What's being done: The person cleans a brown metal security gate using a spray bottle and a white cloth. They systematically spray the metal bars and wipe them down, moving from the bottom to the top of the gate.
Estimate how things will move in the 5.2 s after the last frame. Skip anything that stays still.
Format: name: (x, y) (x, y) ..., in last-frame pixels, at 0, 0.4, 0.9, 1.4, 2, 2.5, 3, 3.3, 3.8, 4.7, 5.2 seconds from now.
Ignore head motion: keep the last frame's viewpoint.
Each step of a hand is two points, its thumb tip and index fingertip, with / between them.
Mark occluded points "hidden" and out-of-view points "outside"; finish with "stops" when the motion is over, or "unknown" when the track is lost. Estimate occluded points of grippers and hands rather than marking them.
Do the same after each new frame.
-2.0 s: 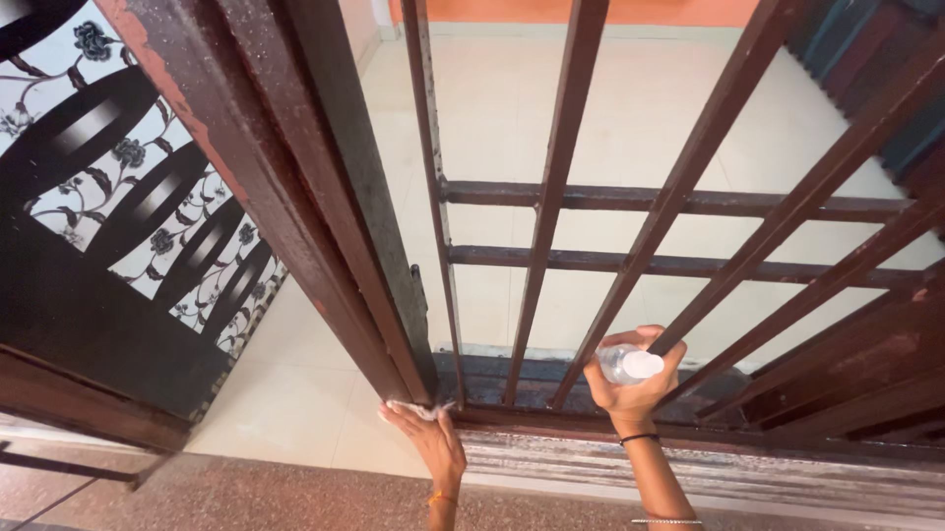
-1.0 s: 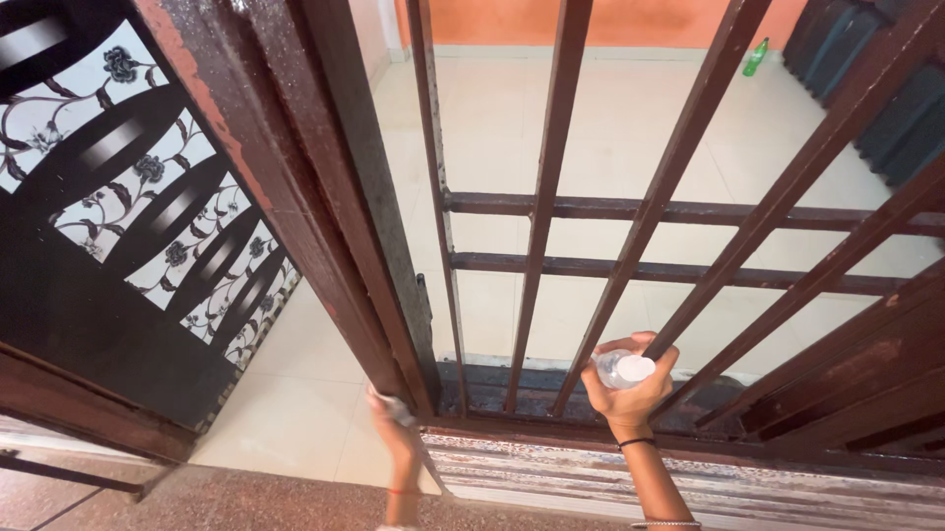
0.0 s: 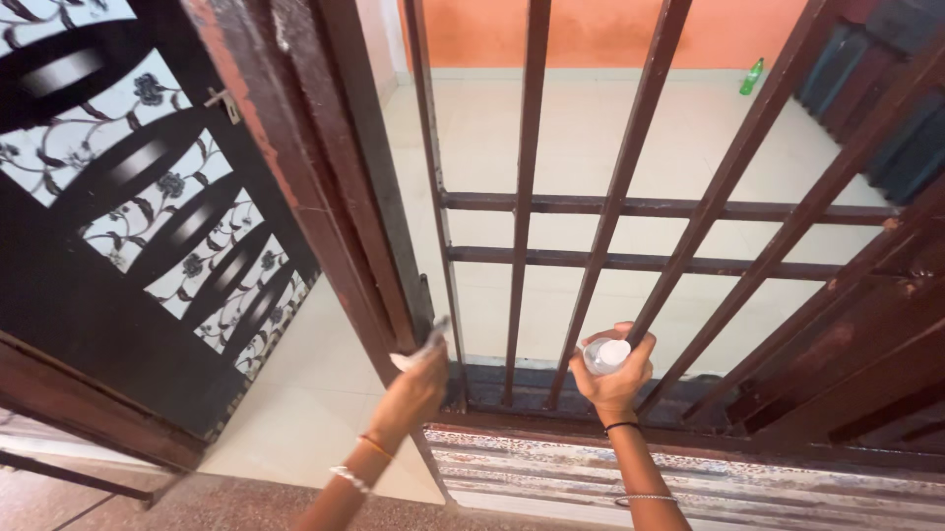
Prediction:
small clear spray bottle: (605, 355) (593, 350) (700, 429) (771, 341) (711, 346) (675, 359) (668, 356) (662, 357) (661, 358) (655, 354) (659, 361)
white cloth: (422, 351) (419, 380) (396, 339) (470, 290) (452, 371) (472, 293) (489, 357) (486, 387) (539, 300) (610, 276) (581, 359)
left hand: (437, 381)/(440, 345) (428, 416)/(435, 389) (410, 369)/(435, 361) (453, 291)/(448, 283) (448, 369)/(436, 376) (464, 294)/(453, 290) (485, 365)/(477, 369) (471, 386)/(463, 389) (534, 311)/(521, 314) (590, 279)/(574, 280) (573, 362)/(556, 371)
right hand: (579, 343)/(620, 325) (574, 357)/(622, 304) (663, 425)/(693, 389) (740, 345)/(779, 292) (679, 353)/(707, 319) (649, 368)/(682, 332) (642, 368)/(679, 332) (639, 371)/(673, 334) (637, 368)/(672, 336) (626, 366)/(664, 336) (633, 370)/(677, 336)

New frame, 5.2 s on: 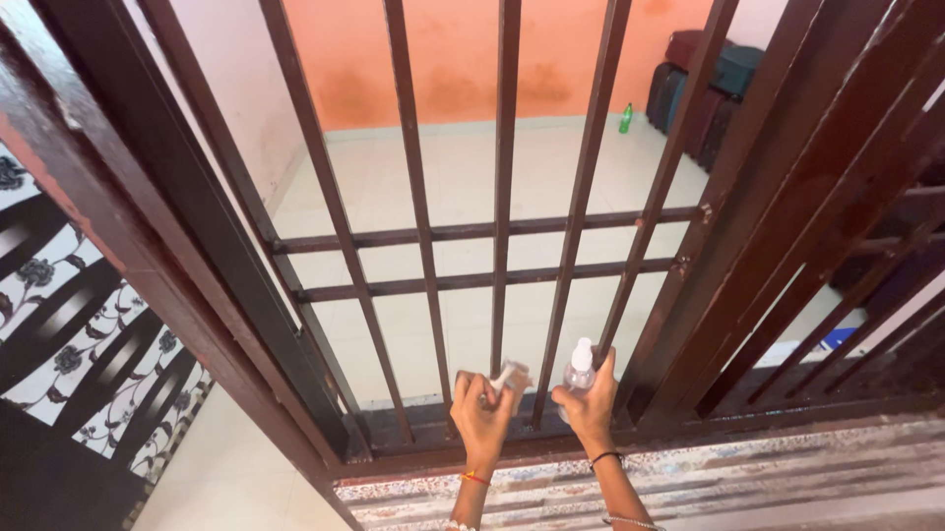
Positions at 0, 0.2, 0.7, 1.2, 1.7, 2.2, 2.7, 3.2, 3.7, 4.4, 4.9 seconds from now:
white cloth: (509, 382) (511, 415) (510, 422) (525, 316) (499, 434) (459, 304) (462, 439) (395, 317) (418, 445) (353, 377) (380, 454)
left hand: (503, 386)/(487, 398) (501, 421)/(487, 430) (502, 428)/(485, 415) (507, 307)/(501, 299) (489, 427)/(487, 407) (463, 307)/(448, 303) (459, 442)/(450, 435) (397, 321)/(383, 317) (422, 452)/(413, 443) (359, 380)/(356, 383) (378, 464)/(371, 464)
right hand: (557, 385)/(590, 347) (559, 384)/(590, 347) (561, 385)/(591, 352) (552, 384)/(587, 352) (557, 385)/(588, 355) (558, 385)/(592, 352) (557, 386)/(592, 356) (563, 385)/(597, 355) (560, 384)/(596, 357) (563, 387)/(607, 357) (564, 400)/(606, 340)

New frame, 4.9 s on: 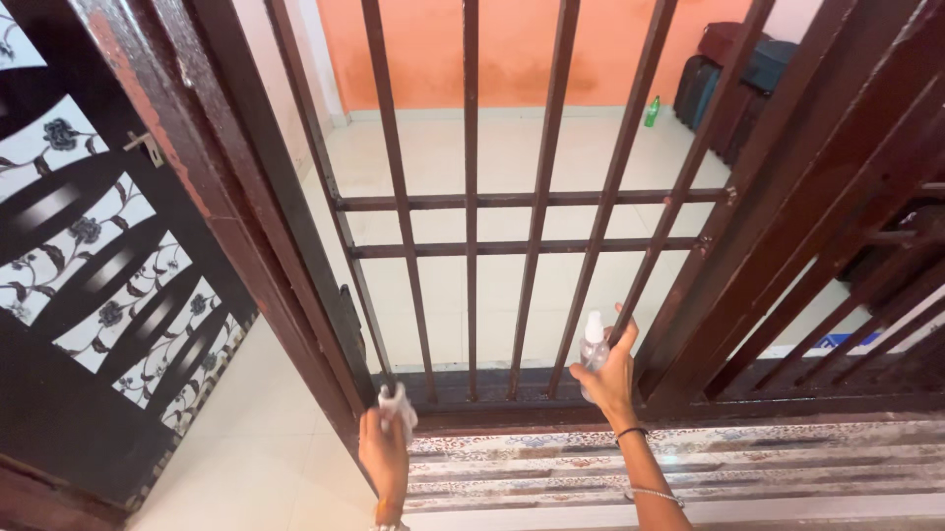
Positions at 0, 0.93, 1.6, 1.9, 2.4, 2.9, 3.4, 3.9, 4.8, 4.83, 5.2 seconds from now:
small clear spray bottle: (594, 351) (506, 456) hidden hidden hidden (479, 363) (499, 335) stops
white cloth: (397, 410) (534, 401) (613, 272) (607, 290) (595, 341) (563, 389) (658, 272) (598, 368) (648, 356) (645, 365) (680, 316)
left hand: (394, 419)/(388, 418) (521, 439)/(511, 398) outside unknown
right hand: (576, 366)/(621, 311) (524, 438)/(510, 414) (602, 301)/(601, 290) (605, 284)/(631, 274) (593, 334)/(619, 330) (566, 375)/(580, 368) (659, 268)/(685, 257) (601, 365)/(611, 359) (646, 361)/(658, 363) (644, 367)/(655, 368) (674, 331)/(695, 314)

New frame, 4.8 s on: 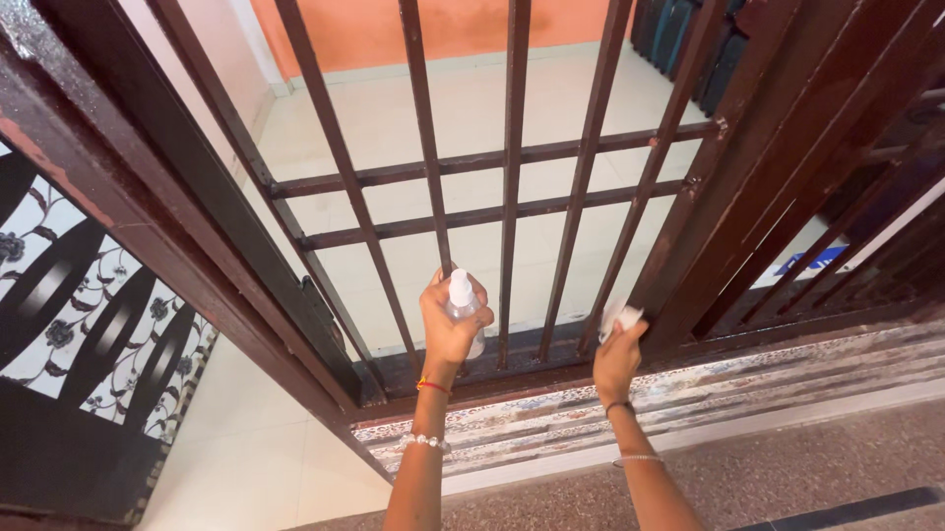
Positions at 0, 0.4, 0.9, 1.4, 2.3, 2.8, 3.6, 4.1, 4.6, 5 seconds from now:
small clear spray bottle: (462, 307) (458, 311) (466, 313) (464, 310) (466, 313) (471, 311) (481, 311) (489, 310) (489, 313) (508, 312)
white cloth: (620, 320) (646, 270) (577, 339) (559, 225) (596, 378) (581, 339) (404, 396) (543, 341) (579, 384) (537, 383)
left hand: (485, 316)/(478, 307) (479, 317)/(472, 310) (486, 321)/(477, 312) (488, 319)/(479, 311) (489, 325)/(480, 317) (497, 327)/(483, 317) (503, 326)/(492, 315) (516, 328)/(502, 319) (513, 326)/(499, 311) (526, 318)/(509, 297)
right hand: (618, 323)/(630, 322) (641, 287)/(661, 267) (580, 338)/(585, 332) (559, 250)/(570, 224) (592, 397)/(596, 373) (557, 391)/(555, 342) (405, 445)/(409, 400) (508, 406)/(511, 343) (587, 436)/(580, 368) (543, 400)/(531, 343)

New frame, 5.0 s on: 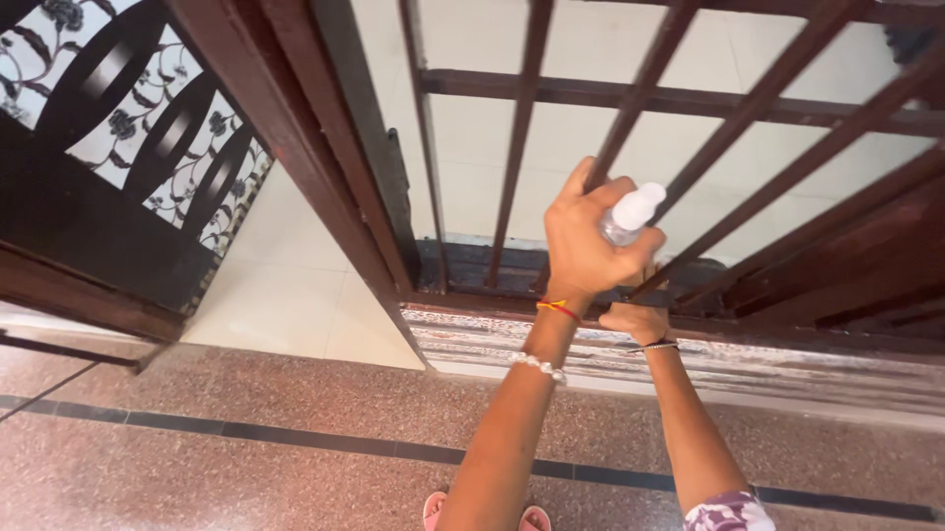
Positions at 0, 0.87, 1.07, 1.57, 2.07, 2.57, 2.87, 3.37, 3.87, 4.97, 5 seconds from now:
small clear spray bottle: (629, 217) (673, 210) (636, 211) (601, 207) (604, 207) (606, 208) (597, 209) (614, 210) (628, 206) (596, 210) (595, 211)
white cloth: (608, 300) (521, 273) (557, 271) (649, 266) (517, 260) (511, 285) (635, 316) (501, 304) (399, 296) (640, 279) (640, 279)
left hand: (651, 230)/(637, 198) (693, 237)/(677, 185) (655, 239)/(642, 194) (625, 229)/(612, 192) (627, 217)/(614, 185) (631, 224)/(613, 184) (622, 223)/(605, 189) (636, 219)/(621, 190) (646, 214)/(629, 196) (617, 213)/(601, 196) (618, 213)/(599, 197)
right hand: (604, 317)/(611, 257) (532, 332)/(523, 271) (589, 319)/(591, 275) (644, 331)/(644, 263) (513, 323)/(520, 278) (510, 312)/(511, 288) (627, 347)/(632, 307) (533, 339)/(510, 309) (431, 322)/(398, 300) (606, 328)/(634, 270) (603, 328)/(633, 269)

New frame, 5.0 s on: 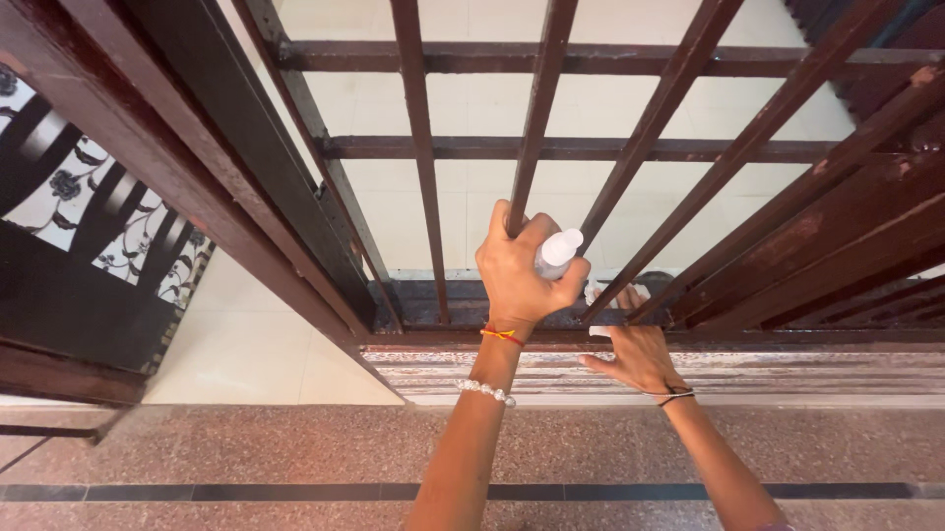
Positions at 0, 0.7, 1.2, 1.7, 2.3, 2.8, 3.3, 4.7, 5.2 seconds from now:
small clear spray bottle: (555, 255) (579, 258) (569, 256) (547, 259) (558, 263) (572, 263) (581, 261) (580, 257) (589, 258)
white cloth: (608, 305) (422, 305) (460, 296) (617, 337) (555, 336) (492, 286) (450, 291) (643, 316) (619, 312)
left hand: (578, 256)/(558, 241) (597, 254)/(570, 242) (587, 253)/(562, 237) (569, 257)/(548, 246) (584, 259)/(556, 243) (594, 259)/(565, 242) (604, 255)/(569, 242) (604, 253)/(575, 238) (612, 252)/(580, 234)
right hand: (578, 358)/(600, 295) (398, 373)/(412, 296) (441, 355)/(451, 294) (567, 392)/(605, 326) (520, 375)/(555, 305) (466, 342)/(501, 296) (405, 359)/(429, 284) (582, 353)/(622, 293) (562, 352)/(584, 333)

